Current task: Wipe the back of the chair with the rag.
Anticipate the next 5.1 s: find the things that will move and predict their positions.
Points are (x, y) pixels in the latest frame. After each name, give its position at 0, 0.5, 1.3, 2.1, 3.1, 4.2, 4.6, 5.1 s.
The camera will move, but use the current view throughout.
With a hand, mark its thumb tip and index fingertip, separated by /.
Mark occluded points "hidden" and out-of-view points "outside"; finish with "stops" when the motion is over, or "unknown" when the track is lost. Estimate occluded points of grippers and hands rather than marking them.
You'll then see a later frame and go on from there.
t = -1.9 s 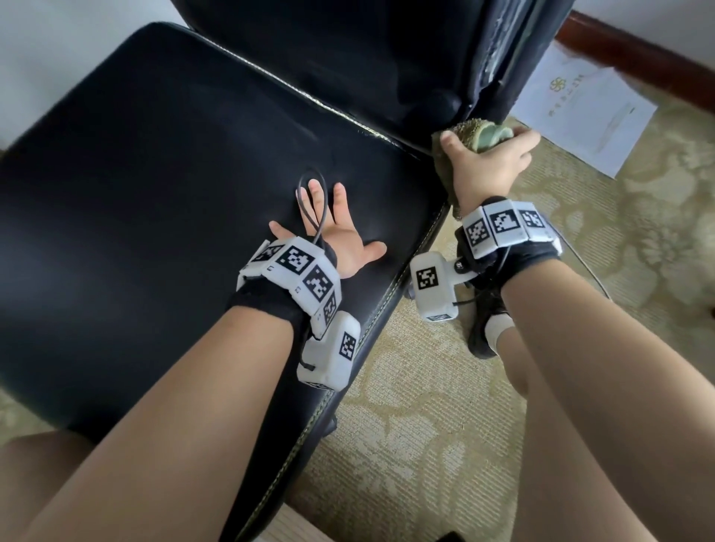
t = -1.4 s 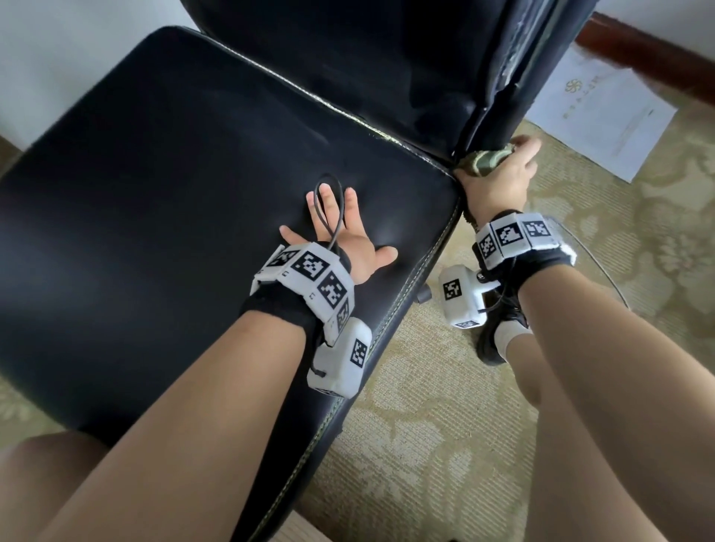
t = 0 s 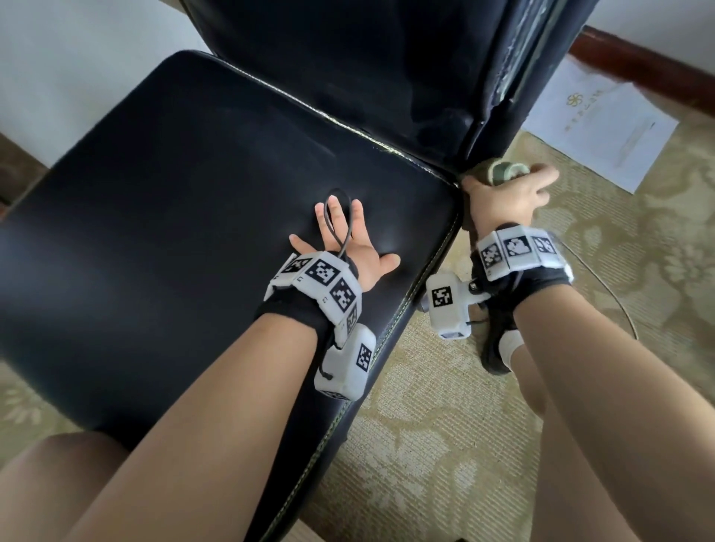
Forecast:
green rag: (494, 175) (506, 148) (492, 149) (542, 113) (602, 55) outside hidden hidden
black leather office chair: (313, 151) (313, 151) (313, 151) (313, 151) (313, 151) outside outside outside
right hand: (468, 175)/(525, 168) (484, 147)/(542, 132) (477, 136)/(514, 143) (520, 102)/(567, 101) (577, 24)/(639, 32) outside unknown

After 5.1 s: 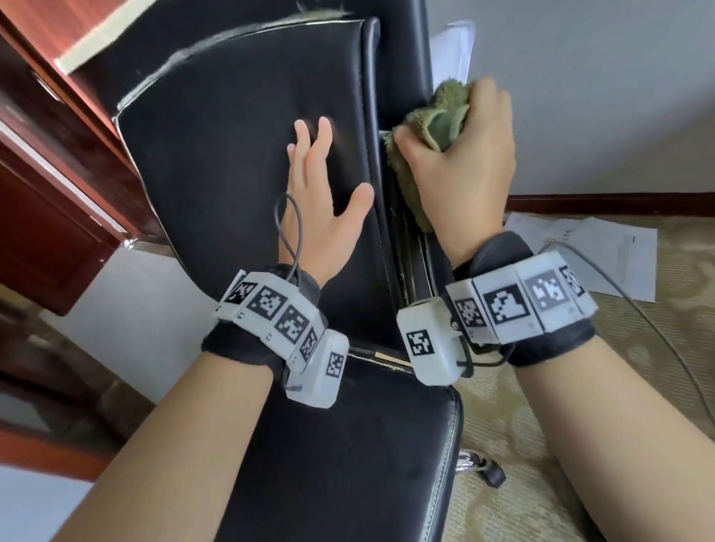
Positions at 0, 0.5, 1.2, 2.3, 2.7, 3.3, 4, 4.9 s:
green rag: (430, 134) (448, 161) (441, 178) (435, 189) (412, 162) (442, 159) (426, 229) (415, 182)
black leather office chair: (324, 324) (318, 323) (313, 324) (312, 324) (308, 322) (306, 322) (302, 321) (304, 315)
left hand: (362, 185)/(319, 119) (360, 188)/(319, 121) (360, 198)/(314, 121) (361, 212)/(313, 128) (358, 222)/(321, 132) (354, 224)/(320, 135) (351, 248)/(325, 140) (335, 260)/(325, 150)
right hand: (401, 123)/(450, 115) (416, 144)/(497, 114) (442, 150)/(465, 146) (422, 212)/(421, 197) (376, 192)/(397, 161) (426, 176)/(429, 152) (418, 241)/(414, 221) (412, 198)/(405, 172)

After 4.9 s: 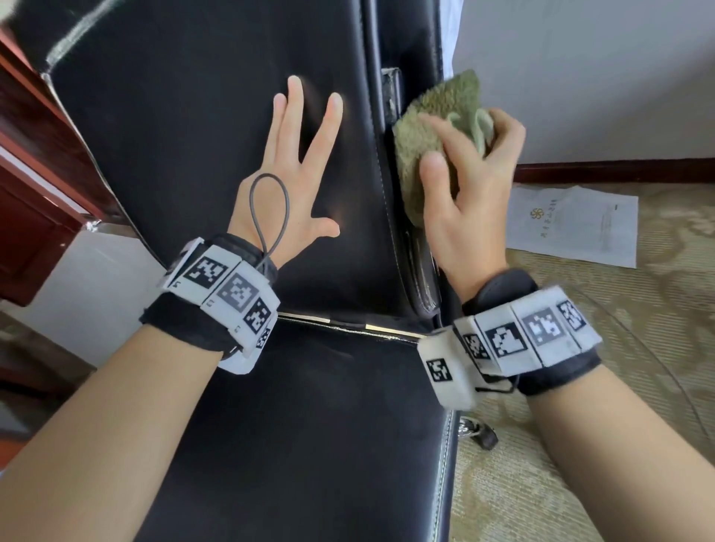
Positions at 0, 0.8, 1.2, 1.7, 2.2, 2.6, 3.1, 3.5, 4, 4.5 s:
green rag: (438, 134) (432, 130) (443, 236) (471, 224) (508, 261) (551, 252) (524, 241) (514, 202) (505, 177) (523, 210)
black leather office chair: (304, 293) (298, 293) (302, 294) (323, 297) (360, 309) (382, 326) (375, 322) (366, 317) (360, 317) (353, 318)
left hand: (339, 230)/(328, 99) (343, 230)/(327, 96) (338, 226)/(322, 96) (348, 235)/(335, 103) (355, 259)/(349, 120) (376, 284)/(394, 142) (376, 281)/(393, 143) (372, 277)/(393, 137) (371, 272)/(394, 135) (367, 269)/(375, 130)
right hand: (436, 153)/(425, 124) (400, 152)/(408, 123) (431, 245)/(428, 239) (469, 204)/(463, 179) (511, 234)/(488, 207) (538, 272)/(523, 229) (502, 257)/(495, 221) (490, 229)/(480, 187) (450, 217)/(482, 150) (494, 239)/(488, 192)

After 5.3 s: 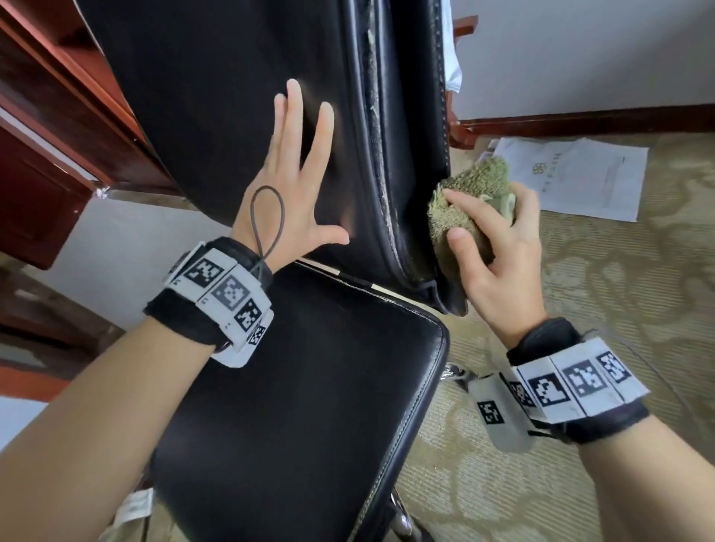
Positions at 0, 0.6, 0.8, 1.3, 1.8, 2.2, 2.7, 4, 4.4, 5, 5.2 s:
green rag: (469, 207) (447, 242) (441, 173) (444, 228) (440, 252) (431, 189) (440, 264) (441, 260) (499, 230) (449, 294) (464, 258)
left hand: (354, 246)/(325, 112) (356, 247)/(323, 109) (357, 248)/(323, 109) (354, 247)/(336, 116) (355, 248)/(336, 113) (352, 251)/(338, 119) (345, 251)/(332, 118) (360, 254)/(336, 135) (362, 250)/(339, 135) (365, 237)/(335, 133) (365, 239)/(337, 135)
right hand: (453, 224)/(447, 191) (436, 253)/(427, 238) (429, 190)/(422, 166) (437, 234)/(428, 214) (436, 250)/(426, 235) (409, 198)/(412, 170) (423, 266)/(427, 243) (426, 263)/(425, 242) (489, 228)/(485, 205) (441, 298)/(438, 285) (452, 257)/(451, 234)

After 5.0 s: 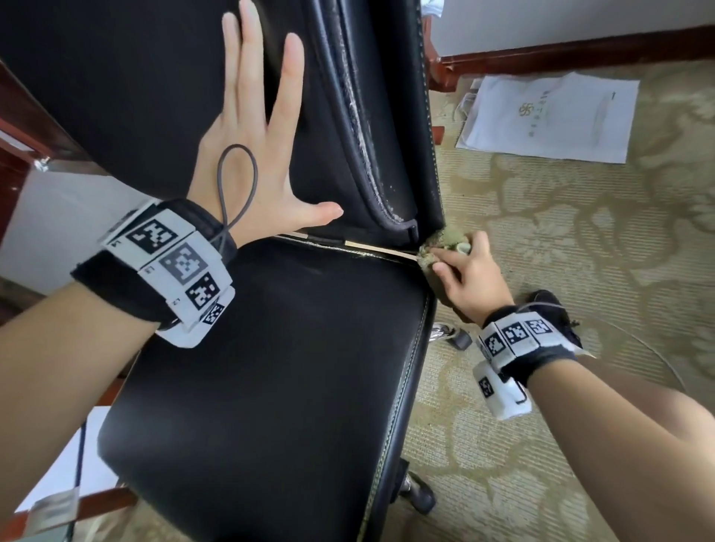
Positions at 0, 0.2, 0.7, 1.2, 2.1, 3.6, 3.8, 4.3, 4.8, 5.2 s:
green rag: (445, 255) (465, 212) (427, 214) (400, 133) outside (414, 192) (423, 230) (424, 103) outside outside
black leather office chair: (274, 215) (271, 216) (269, 218) (265, 215) (247, 210) (258, 222) (260, 219) (250, 223) (205, 210) (210, 203)
left hand: (347, 194)/(294, 46) (347, 197)/(297, 51) (347, 200)/(294, 49) (337, 209)/(295, 51) (327, 214)/(295, 51) (340, 199)/(291, 55) (341, 194)/(290, 55) (332, 198)/(288, 58) outside outside
right hand: (435, 261)/(431, 246) (451, 212)/(449, 184) (405, 222)/(413, 185) (381, 161)/(382, 114) outside (387, 198)/(412, 157) (402, 225)/(423, 201) (394, 107)/(410, 54) outside outside

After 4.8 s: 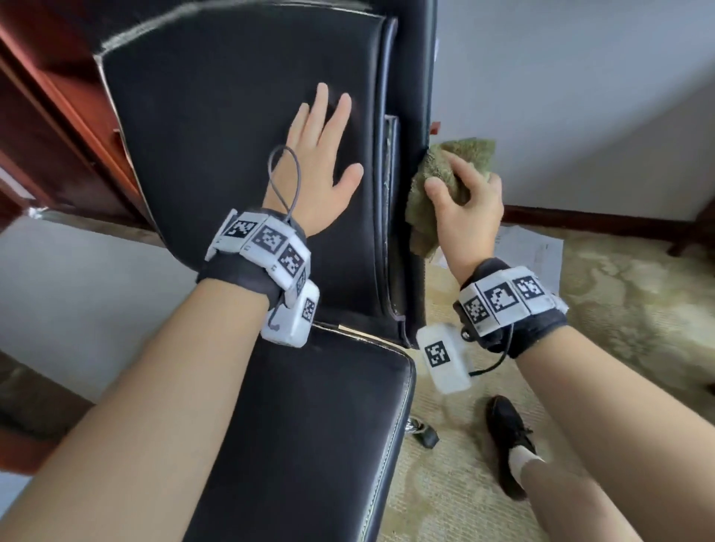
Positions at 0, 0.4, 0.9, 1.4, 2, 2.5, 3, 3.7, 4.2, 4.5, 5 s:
green rag: (447, 182) (437, 84) (424, 99) (384, 37) (345, 15) (306, 20) (274, 25) (254, 25) (261, 21) (191, 21) (239, 32)
black leather office chair: (285, 291) (290, 286) (282, 277) (243, 220) (208, 174) (195, 167) (193, 169) (183, 171) (171, 166) (164, 178) (141, 155)
left hand: (353, 164)/(342, 97) (354, 172)/(343, 96) (330, 153)/(330, 88) (277, 104)/(292, 47) (246, 103)/(272, 45) (226, 116)/(255, 49) (210, 114)/(241, 50) (168, 126)/(208, 59) (172, 118)/(208, 54) (128, 126)/(160, 65) (95, 49)/outside
right hand: (429, 176)/(441, 149) (416, 82)/(431, 38) (406, 86)/(423, 50) (362, 41)/(381, 1) (320, 43)/(334, 13) (287, 46)/(300, 10) (261, 34)/(284, 25) (242, 60)/(261, 29) (249, 46)/(266, 33) (190, 52)/(201, 29) (214, 35)/(255, 9)

